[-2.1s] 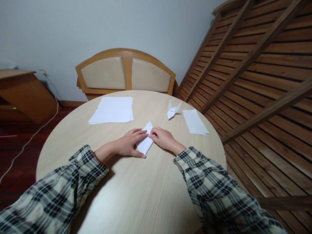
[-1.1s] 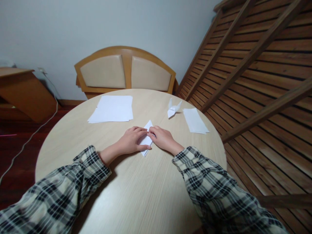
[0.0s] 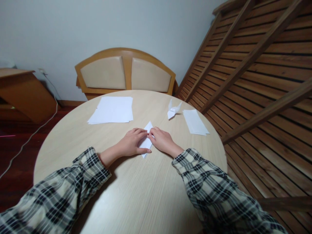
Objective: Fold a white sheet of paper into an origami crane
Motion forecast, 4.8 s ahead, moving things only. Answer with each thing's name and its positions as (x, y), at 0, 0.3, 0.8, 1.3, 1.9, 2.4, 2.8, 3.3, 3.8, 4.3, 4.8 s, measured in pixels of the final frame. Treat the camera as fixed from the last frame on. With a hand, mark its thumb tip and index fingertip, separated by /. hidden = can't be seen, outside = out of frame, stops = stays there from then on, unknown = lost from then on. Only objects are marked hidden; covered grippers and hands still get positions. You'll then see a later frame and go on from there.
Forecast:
left hand: (152, 153)/(150, 136) (151, 154)/(151, 136) (150, 156)/(150, 135) (150, 157)/(150, 135) (148, 159)/(150, 135) (145, 164)/(150, 134) (144, 156)/(150, 135) (143, 158)/(150, 135) (145, 158)/(149, 135) (148, 155)/(150, 134) (148, 158)/(150, 135)

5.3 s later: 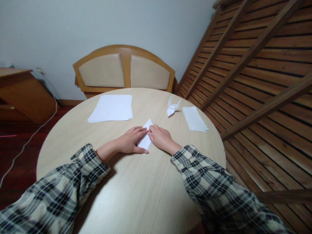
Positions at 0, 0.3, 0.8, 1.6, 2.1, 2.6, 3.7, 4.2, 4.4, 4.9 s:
right hand: (148, 132)/(149, 132) (149, 132)/(149, 132) (149, 132)/(149, 132) (150, 131)/(152, 133) (149, 131)/(152, 132) (150, 131)/(152, 133) (144, 147)/(148, 130) (146, 143)/(152, 128) (146, 142)/(152, 127) (150, 136)/(156, 125)

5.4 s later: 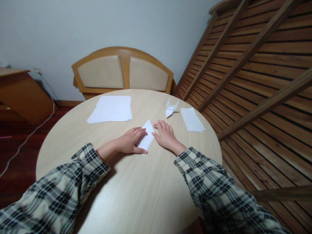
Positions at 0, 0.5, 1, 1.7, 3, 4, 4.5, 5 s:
left hand: (146, 154)/(148, 135) (147, 154)/(147, 135) (151, 151)/(147, 130) (149, 146)/(147, 131) (148, 147)/(147, 132) (150, 147)/(147, 133) (150, 148)/(148, 134) unknown
right hand: (153, 133)/(154, 127) (156, 131)/(154, 127) (152, 133)/(152, 132) (150, 135)/(149, 132) (150, 136)/(148, 132) (150, 137)/(149, 126) (148, 139)/(153, 121) (154, 130)/(158, 120)

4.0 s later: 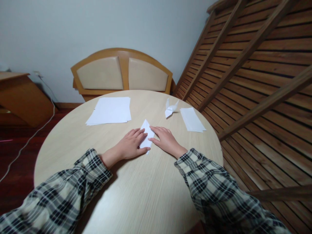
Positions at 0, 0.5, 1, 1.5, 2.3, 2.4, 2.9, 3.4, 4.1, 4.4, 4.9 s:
right hand: (149, 138)/(148, 127) (147, 141)/(152, 122) (153, 132)/(157, 121) (156, 129)/(152, 128) (152, 137)/(147, 135) (152, 136)/(147, 135) (152, 137)/(147, 136) (152, 138)/(147, 137) (152, 144)/(145, 139) (155, 147)/(146, 139) (158, 147)/(148, 140)

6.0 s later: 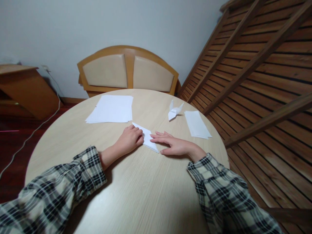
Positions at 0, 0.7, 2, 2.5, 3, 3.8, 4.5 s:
right hand: (160, 153)/(148, 141) (157, 154)/(148, 142) (147, 142)/(151, 141) (148, 142)/(151, 143) (148, 142)/(150, 142) (154, 141)/(151, 142) (149, 147)/(150, 143)

